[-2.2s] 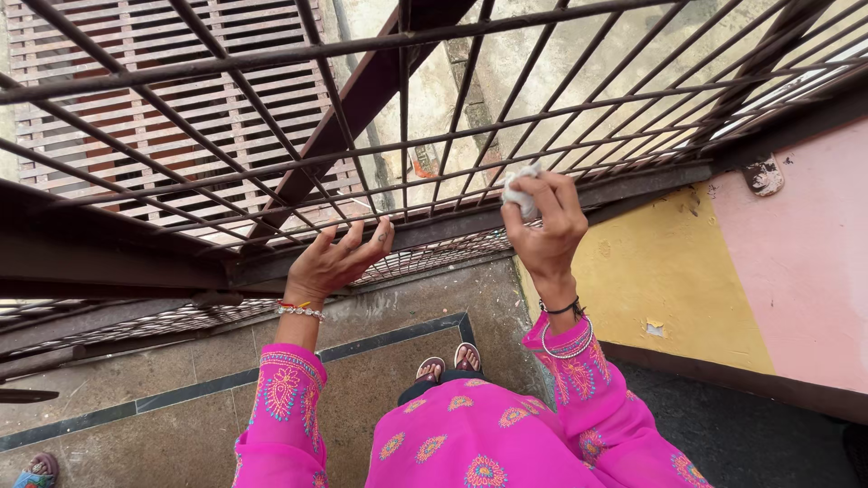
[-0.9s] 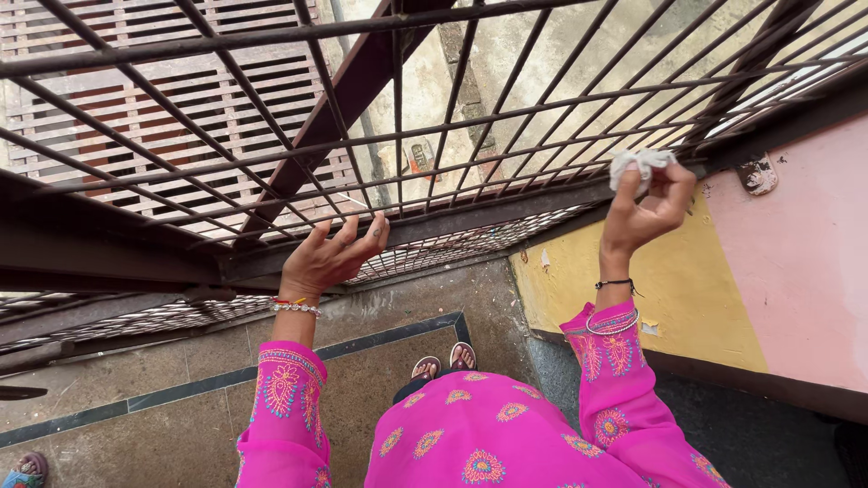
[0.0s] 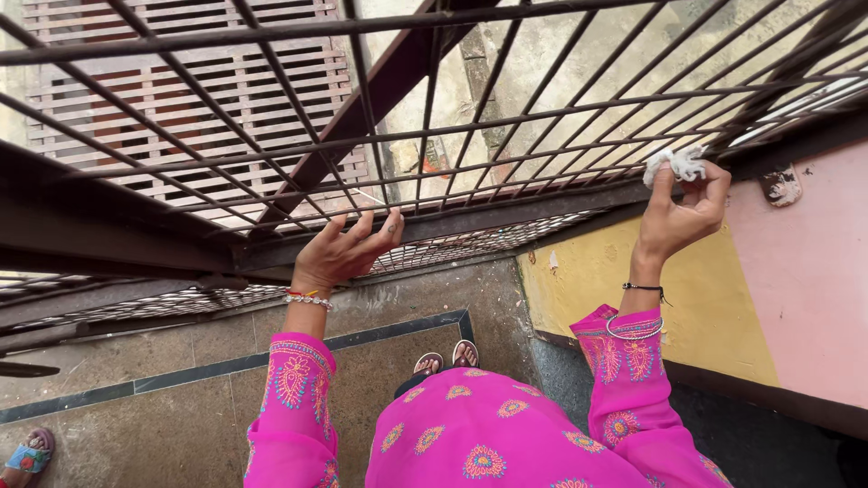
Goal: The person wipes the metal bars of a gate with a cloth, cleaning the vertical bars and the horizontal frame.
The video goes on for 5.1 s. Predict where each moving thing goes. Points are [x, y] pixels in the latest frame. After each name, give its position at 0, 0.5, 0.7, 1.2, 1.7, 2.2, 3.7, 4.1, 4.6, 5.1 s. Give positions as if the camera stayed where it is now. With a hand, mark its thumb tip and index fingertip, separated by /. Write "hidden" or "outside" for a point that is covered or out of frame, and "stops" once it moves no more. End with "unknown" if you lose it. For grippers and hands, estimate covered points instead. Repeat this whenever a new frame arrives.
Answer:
white cloth: [674, 165] [649, 165] [669, 158] [648, 178] [604, 179] [574, 181] [483, 203] [448, 206] [414, 197] [386, 193]
right hand: [675, 162]/[697, 165] [645, 156]/[667, 162] [656, 157]/[683, 164] [635, 168]/[660, 177] [591, 173]/[617, 178] [559, 178]/[583, 180] [469, 210]/[492, 205] [440, 211]/[458, 206] [412, 206]/[426, 198] [381, 211]/[391, 201]

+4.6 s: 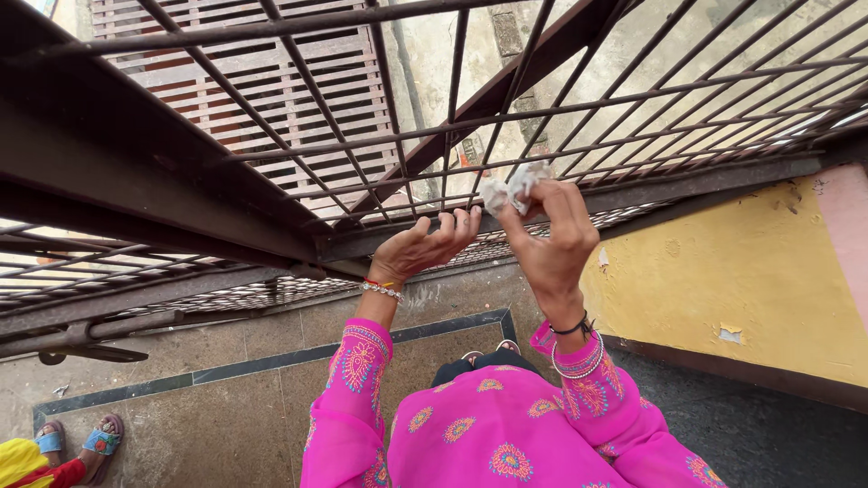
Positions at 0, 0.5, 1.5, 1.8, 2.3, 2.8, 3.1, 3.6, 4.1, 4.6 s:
white cloth: [513, 188] [490, 183] [424, 205] [457, 225] [449, 204] [504, 186] [493, 205] [538, 180] [583, 181] [561, 175]
right hand: [508, 198]/[526, 189] [481, 202]/[498, 192] [416, 217]/[436, 216] [439, 235]/[460, 227] [452, 217]/[458, 209] [492, 198]/[499, 185] [491, 223]/[500, 211] [518, 194]/[529, 177] [558, 204]/[585, 204] [545, 185]/[561, 185]

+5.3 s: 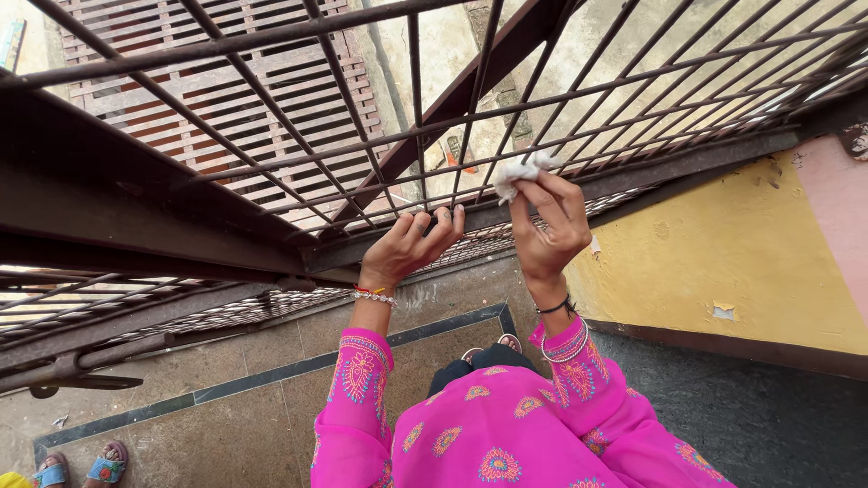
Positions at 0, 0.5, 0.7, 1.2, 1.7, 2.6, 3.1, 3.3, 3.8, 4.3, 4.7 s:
white cloth: [523, 172] [566, 160] [614, 153] [653, 111] [629, 114] [569, 211] [528, 110] [526, 138] [499, 126] [452, 137] [401, 184]
left hand: [441, 221]/[455, 205] [441, 220]/[454, 203] [442, 218]/[455, 200] [442, 223]/[457, 207] [440, 223]/[454, 205] [566, 227]/[547, 193] [567, 109]/[561, 105] [547, 143]/[547, 132] [531, 116]/[520, 117] [486, 142]/[481, 139] [447, 177]/[434, 182]
right hand: [519, 186]/[523, 175] [544, 174]/[553, 163] [589, 185]/[601, 172] [630, 135]/[657, 129] [619, 120]/[638, 107] [598, 251]/[597, 221] [622, 93]/[661, 40] [620, 94]/[660, 42] [624, 97]/[665, 45] [631, 98]/[672, 45] [630, 100]/[676, 41]

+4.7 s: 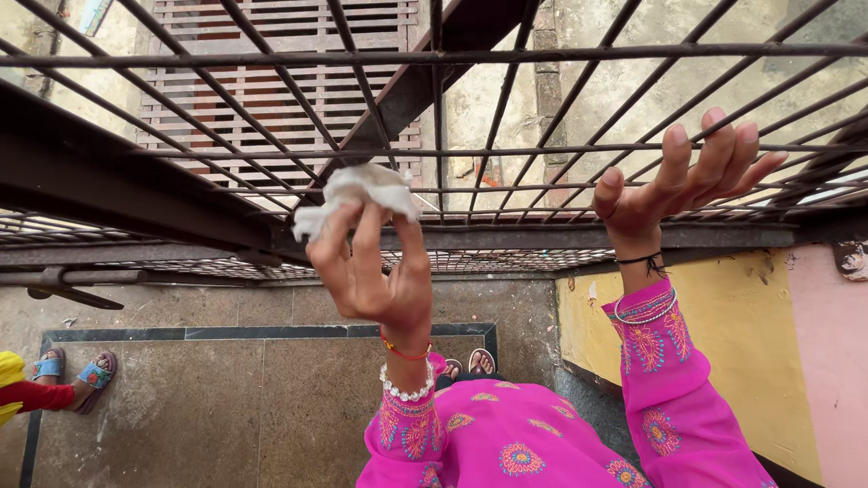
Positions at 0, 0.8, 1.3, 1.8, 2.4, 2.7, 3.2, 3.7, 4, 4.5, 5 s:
white cloth: [358, 197] [329, 187] [297, 182] [261, 186] [242, 215] [147, 186] [472, 180] [326, 201] [384, 219] [354, 228] [444, 252]
left hand: [407, 201]/[389, 203] [361, 192]/[349, 190] [341, 185]/[326, 179] [302, 188]/[290, 191] [275, 217]/[262, 217] [197, 190]/[166, 183] [486, 200]/[490, 188] [370, 202]/[355, 195] [413, 222]/[405, 217] [370, 221]/[365, 213] [468, 270]/[460, 254]
right hand: [620, 171]/[676, 127] [624, 171]/[681, 128] [641, 164]/[704, 123] [650, 160]/[722, 120] [665, 155]/[735, 117] [661, 157]/[731, 116] [655, 162]/[723, 124] [655, 164]/[727, 125] [661, 165]/[734, 126] [616, 202]/[698, 170] [474, 273]/[477, 250]

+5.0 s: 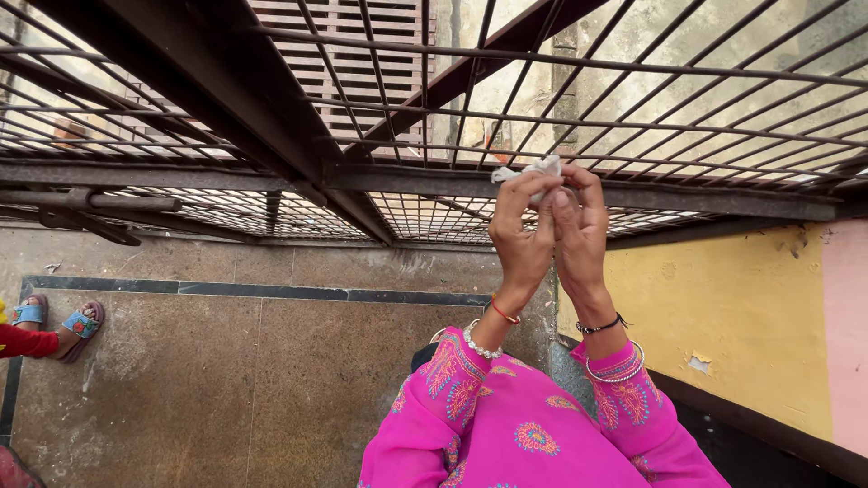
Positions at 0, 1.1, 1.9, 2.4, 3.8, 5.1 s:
white cloth: [532, 175] [598, 159] [581, 160] [681, 164] [724, 146] [545, 125]
left hand: [557, 192]/[553, 175] [410, 171]/[415, 148] stops
right hand: [559, 197]/[563, 176] [595, 164]/[606, 152] [571, 167]/[586, 148] [675, 169]/[687, 157] [722, 179]/[732, 145] [522, 142]/[543, 132]

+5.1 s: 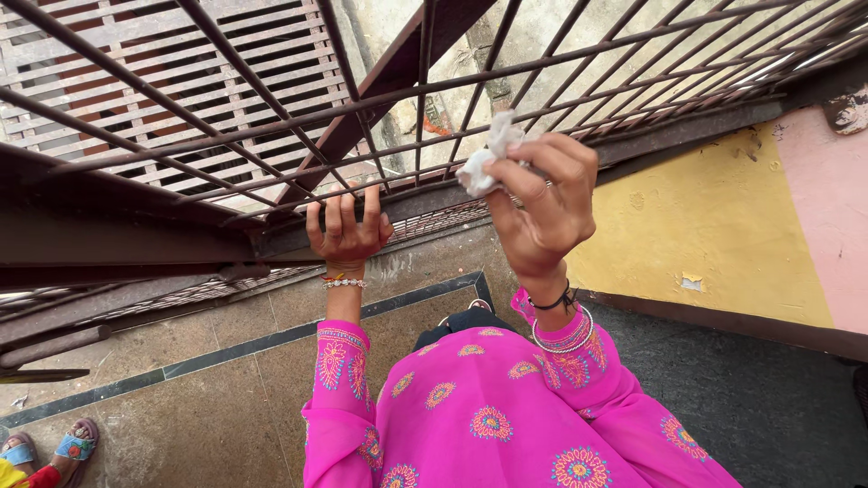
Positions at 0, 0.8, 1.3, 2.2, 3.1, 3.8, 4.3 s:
white cloth: [490, 155] [572, 128] [608, 57] [782, 90] [561, 177] [525, 201] [519, 192]
left hand: [380, 212]/[371, 182] [377, 211]/[371, 182] [379, 208]/[368, 178] [380, 212]/[364, 188] [380, 216]/[368, 192] [492, 236]/[502, 202] [492, 241]/[488, 214]
right hand: [474, 174]/[490, 165] [559, 120]/[584, 121] [600, 38]/[617, 28] [773, 86]/[795, 87] [563, 197]/[550, 176] [544, 227]/[537, 192] [508, 240]/[515, 197]

